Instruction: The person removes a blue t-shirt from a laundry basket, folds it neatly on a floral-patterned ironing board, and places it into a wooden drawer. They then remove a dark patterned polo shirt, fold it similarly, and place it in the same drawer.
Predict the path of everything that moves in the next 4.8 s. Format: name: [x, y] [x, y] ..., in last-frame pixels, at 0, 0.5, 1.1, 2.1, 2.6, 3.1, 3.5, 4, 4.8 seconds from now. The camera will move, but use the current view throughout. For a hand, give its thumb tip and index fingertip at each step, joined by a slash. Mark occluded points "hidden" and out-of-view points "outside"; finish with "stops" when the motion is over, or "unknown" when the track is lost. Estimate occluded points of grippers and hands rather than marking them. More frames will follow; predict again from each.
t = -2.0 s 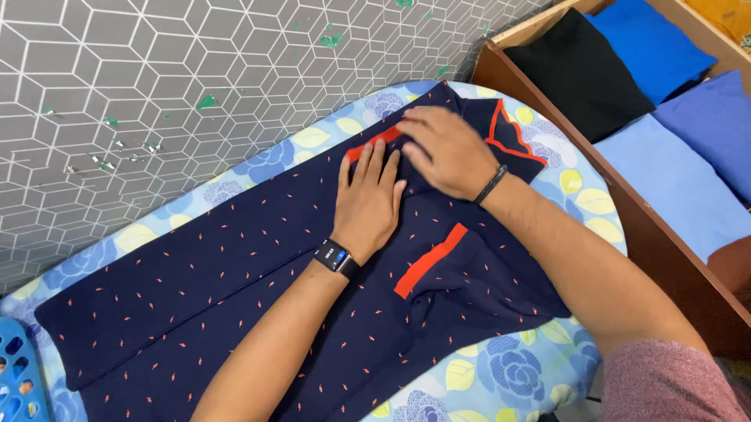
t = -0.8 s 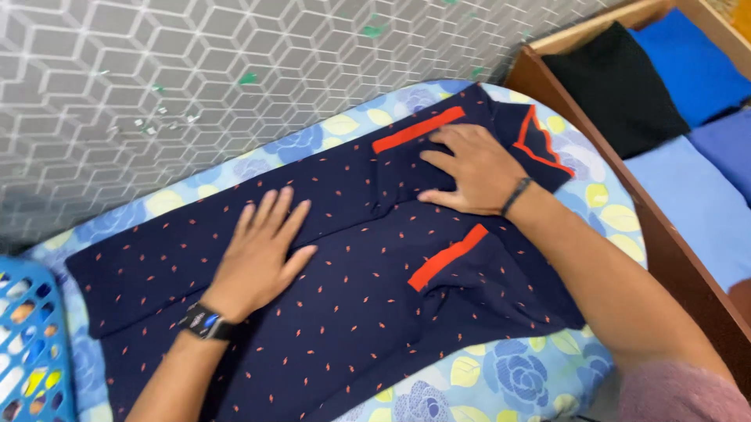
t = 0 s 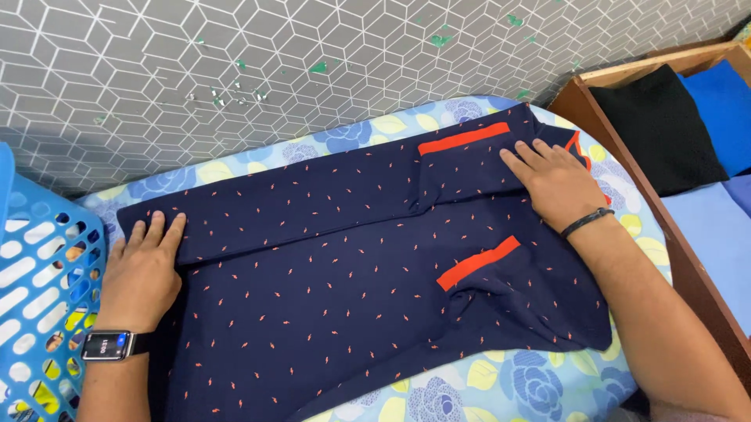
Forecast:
navy patterned polo shirt with red trim: [358, 260] [358, 260] [358, 260] [358, 260] [355, 242] [353, 243] [348, 231] stops
left hand: [163, 266]/[180, 215] [144, 261]/[143, 228] [170, 285]/[147, 238] [329, 140]/[309, 150] [178, 144]/[169, 164] [174, 176]/[160, 195] [126, 152]/[120, 184] [97, 143]/[96, 166] [278, 377]/[271, 355]
right hand: [532, 175]/[503, 152] [545, 176]/[506, 150] [543, 184]/[506, 151] [478, 107]/[498, 110] [499, 95]/[515, 101] [514, 93]/[525, 101] [526, 68]/[538, 73] [513, 71]/[531, 68] [535, 234]/[552, 234]

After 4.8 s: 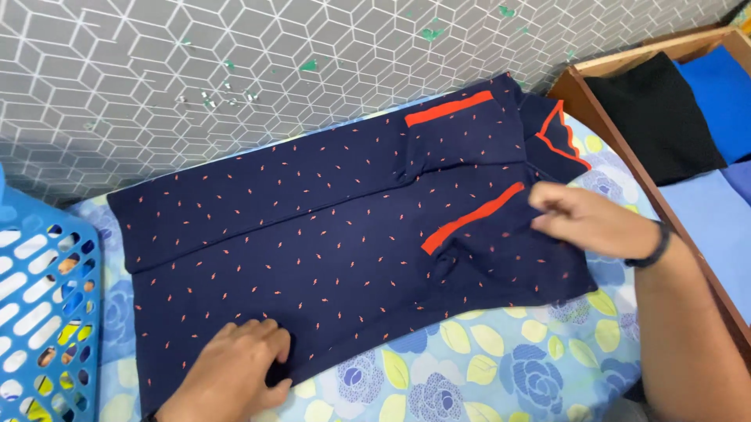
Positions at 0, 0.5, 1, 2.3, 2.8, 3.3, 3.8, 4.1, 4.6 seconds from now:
navy patterned polo shirt with red trim: [346, 229] [349, 228] [353, 201] [333, 191] [341, 199] [337, 199] [334, 194] stops
left hand: [284, 380]/[275, 359] [240, 415]/[235, 375] [111, 261]/[104, 262] [114, 270]/[74, 257] [102, 291]/[103, 277] [178, 265]/[158, 239] [265, 297]/[240, 221] [289, 243]/[292, 216] [328, 230]/[308, 199]
right hand: [533, 223]/[550, 222] [626, 151]/[606, 132] [558, 52]/[532, 38] [533, 156]/[535, 138] [533, 161]/[532, 155] [537, 164]/[536, 148] [449, 172]/[450, 136] [434, 180]/[437, 139] [430, 200]/[431, 158]

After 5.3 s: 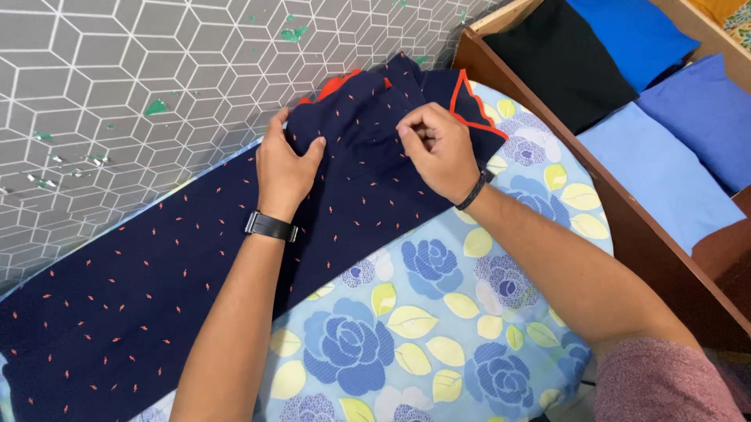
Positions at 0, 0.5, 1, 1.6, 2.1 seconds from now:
left hand: [320, 141]/[289, 110] [329, 134]/[308, 100] [367, 165]/[355, 157] [390, 181]/[390, 152] [367, 163]/[382, 151]
right hand: [405, 128]/[401, 129] [397, 140]/[392, 134] [398, 143]/[391, 119] [411, 138]/[387, 113] [417, 140]/[403, 98]

